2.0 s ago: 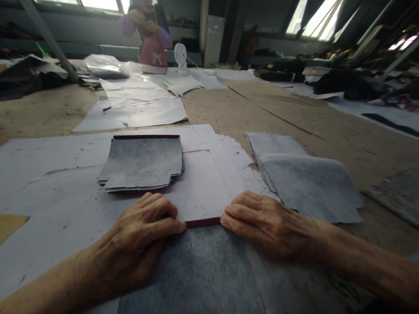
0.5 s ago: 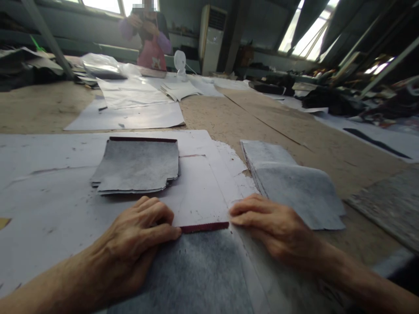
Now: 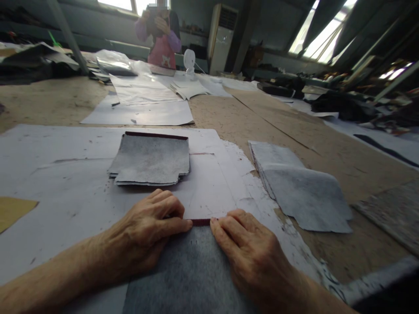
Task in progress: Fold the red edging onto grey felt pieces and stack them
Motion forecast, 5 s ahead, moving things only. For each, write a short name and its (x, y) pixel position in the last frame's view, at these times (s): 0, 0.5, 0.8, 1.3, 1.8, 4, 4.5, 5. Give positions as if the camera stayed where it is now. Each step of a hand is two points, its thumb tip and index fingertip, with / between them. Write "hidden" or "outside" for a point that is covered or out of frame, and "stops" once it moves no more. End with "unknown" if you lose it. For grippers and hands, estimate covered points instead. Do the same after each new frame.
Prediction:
grey felt piece with red edging: (190, 275) (181, 275) (182, 276) (182, 275) (181, 270) hidden hidden (170, 227)
left hand: (173, 222)/(195, 231) (166, 218)/(183, 214) (161, 223)/(182, 225) (154, 231)/(176, 228) (140, 226)/(163, 227) (157, 228)/(165, 214) unknown
right hand: (226, 235)/(209, 227) (226, 233)/(202, 221) (225, 235)/(198, 221) (216, 240)/(186, 221) (188, 233)/(177, 234) unknown

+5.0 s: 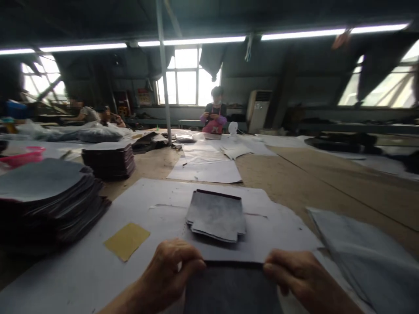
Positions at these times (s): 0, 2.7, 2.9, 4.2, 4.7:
grey felt piece with red edging: (232, 292) (218, 214) stops
grey felt piece with red edging: (380, 270) outside outside hidden hidden
left hand: (204, 257)/(202, 268) (311, 307)/(324, 302) outside/(372, 313) unknown
right hand: (266, 263)/(278, 285) (387, 300)/(394, 309) (396, 296)/(401, 311) unknown

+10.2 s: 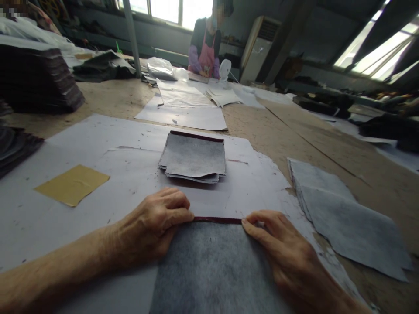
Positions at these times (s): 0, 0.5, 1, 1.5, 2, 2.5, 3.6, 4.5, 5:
grey felt piece with red edging: (213, 272) hidden hidden hidden (149, 238) (150, 238) hidden (244, 248) (234, 155)
left hand: (182, 215)/(196, 223) (176, 222)/(197, 226) (165, 218)/(183, 225) (162, 224)/(178, 229) (146, 234)/(160, 241) (142, 247)/(153, 251) (180, 222)/(182, 230) (174, 204)/(163, 214) (173, 119)/(159, 135)
right hand: (266, 235)/(243, 227) (240, 219)/(225, 212) (209, 231)/(193, 224) (202, 231)/(187, 226) (195, 227)/(179, 223) (197, 225)/(172, 217) (196, 221)/(194, 231) (248, 217)/(255, 234) (251, 134)/(251, 147)

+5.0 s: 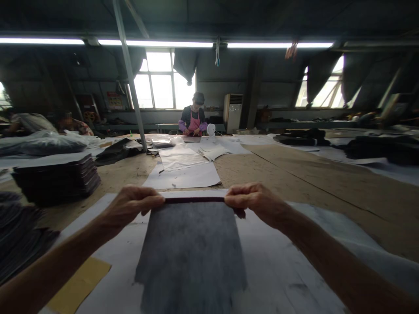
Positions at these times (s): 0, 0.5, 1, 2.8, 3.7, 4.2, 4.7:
grey felt piece with red edging: (192, 255) (191, 226) (195, 228) (189, 226) stops
grey felt piece with red edging: (373, 266) (373, 266) (373, 266) (377, 284) outside outside outside
left hand: (164, 203)/(155, 216) (173, 197)/(172, 198) (198, 223)/(204, 211) (229, 263)/(236, 243) (343, 290)/(341, 277) (259, 250)/(258, 275) outside/(224, 311)
right hand: (226, 203)/(230, 214) (212, 198)/(217, 202) (211, 196)/(215, 212) (382, 307)/outside unknown

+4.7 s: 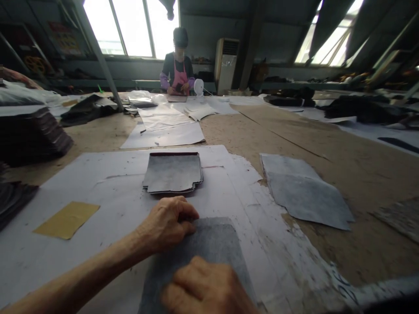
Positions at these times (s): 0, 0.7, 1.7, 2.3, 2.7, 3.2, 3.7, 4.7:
grey felt piece with red edging: (203, 255) (196, 263) (207, 251) (205, 262) (195, 273) (178, 278) (173, 275) (158, 262)
left hand: (192, 227)/(198, 222) (187, 227)/(202, 233) (187, 229)/(204, 234) (188, 228)/(203, 235) (185, 230)/(202, 237) (176, 224)/(192, 223) (166, 234)/(181, 233) (150, 234)/(167, 231)
right hand: (161, 302)/(172, 307) (225, 229)/(215, 228) (238, 227)/(225, 228) (237, 226)/(228, 222) (245, 216)/(229, 212) (212, 239)/(200, 234) (211, 242)/(193, 231) (185, 238)/(171, 234)

